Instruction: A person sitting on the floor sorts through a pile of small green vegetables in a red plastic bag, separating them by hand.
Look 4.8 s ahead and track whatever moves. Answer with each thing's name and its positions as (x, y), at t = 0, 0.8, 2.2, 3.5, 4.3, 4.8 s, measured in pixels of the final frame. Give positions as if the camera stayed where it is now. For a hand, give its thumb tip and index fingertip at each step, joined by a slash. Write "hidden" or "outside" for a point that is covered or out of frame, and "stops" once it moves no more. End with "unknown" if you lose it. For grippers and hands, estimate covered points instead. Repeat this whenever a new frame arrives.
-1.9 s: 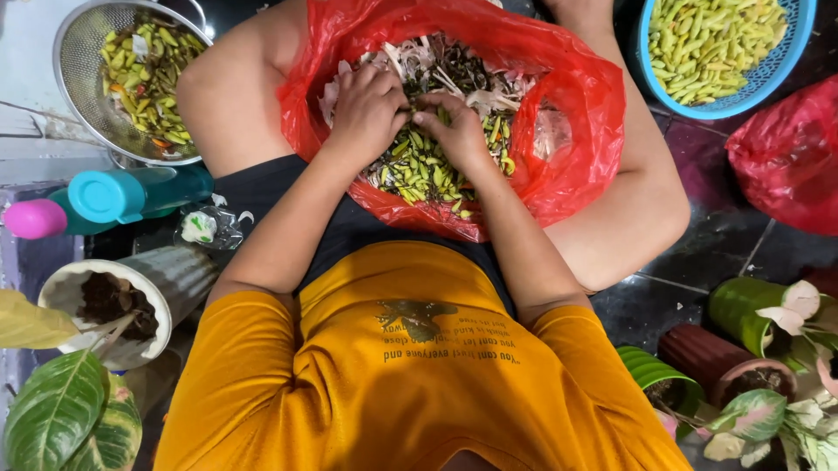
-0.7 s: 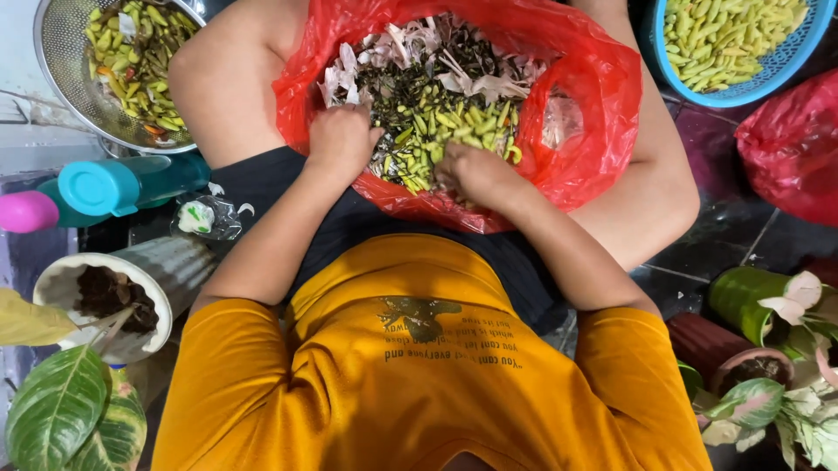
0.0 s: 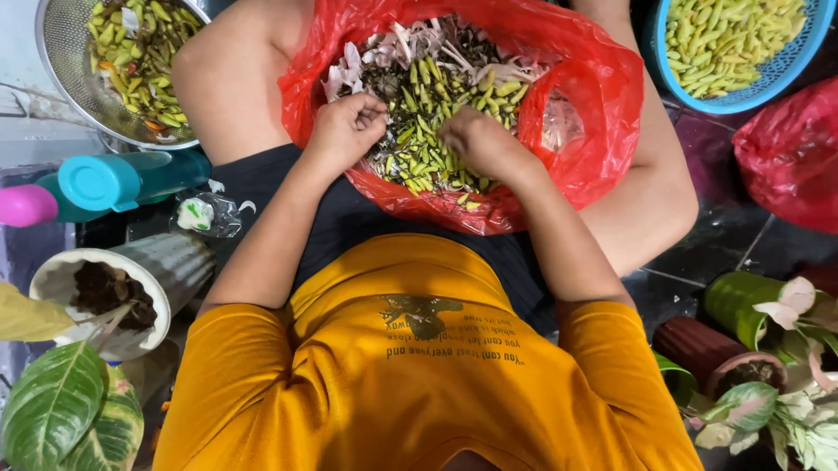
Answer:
handful of green chilies: hidden (524, 86) (559, 113) (545, 131) (500, 186) (497, 176)
small bunch of green chilies: hidden hidden (504, 145) (490, 168) (134, 89) hidden
left hand: (384, 121)/(386, 110) (405, 109)/(395, 106) (500, 146)/(503, 137) (496, 178)/(495, 172) (143, 88)/(130, 69) (269, 46)/(262, 85)
right hand: (443, 144)/(443, 141) (504, 80)/(497, 72) (535, 114)/(535, 106) (527, 127)/(523, 131) (479, 199)/(477, 187) (478, 184)/(475, 172)

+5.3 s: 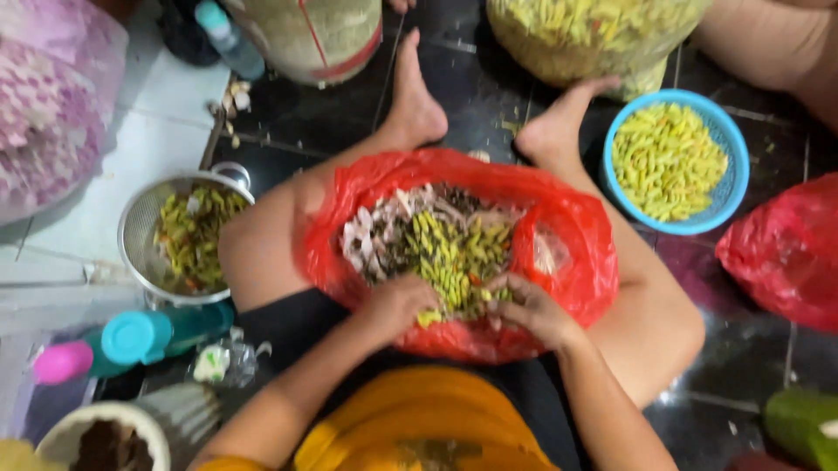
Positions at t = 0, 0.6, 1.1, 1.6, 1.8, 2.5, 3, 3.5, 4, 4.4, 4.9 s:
handful of green chilies: (498, 296) (490, 303) (468, 296) (463, 289) (476, 282) (466, 286) (433, 280) (439, 283) (445, 286) (449, 289) (475, 269)
small red-orange chili: (474, 277) (474, 277) hidden hidden hidden hidden hidden (316, 246) hidden hidden hidden
left hand: (436, 302)/(436, 308) (197, 235)/(162, 215) (439, 291)/(439, 286) (420, 286)/(422, 284) (407, 289)/(410, 286) (404, 299)/(404, 291) (403, 289)/(404, 278) (316, 259)/(315, 247) (195, 245)/(207, 244) (433, 287)/(434, 290) (412, 304)/(411, 298)
right hand: (488, 306)/(484, 292) (471, 310)/(472, 304) (449, 305)/(450, 281) (457, 283)/(454, 276) (477, 270)/(472, 268) (451, 287)/(450, 279) (410, 283)/(410, 275) (446, 256)/(455, 227) (418, 299)/(425, 301) (445, 275)/(437, 272) (472, 253)/(468, 255)

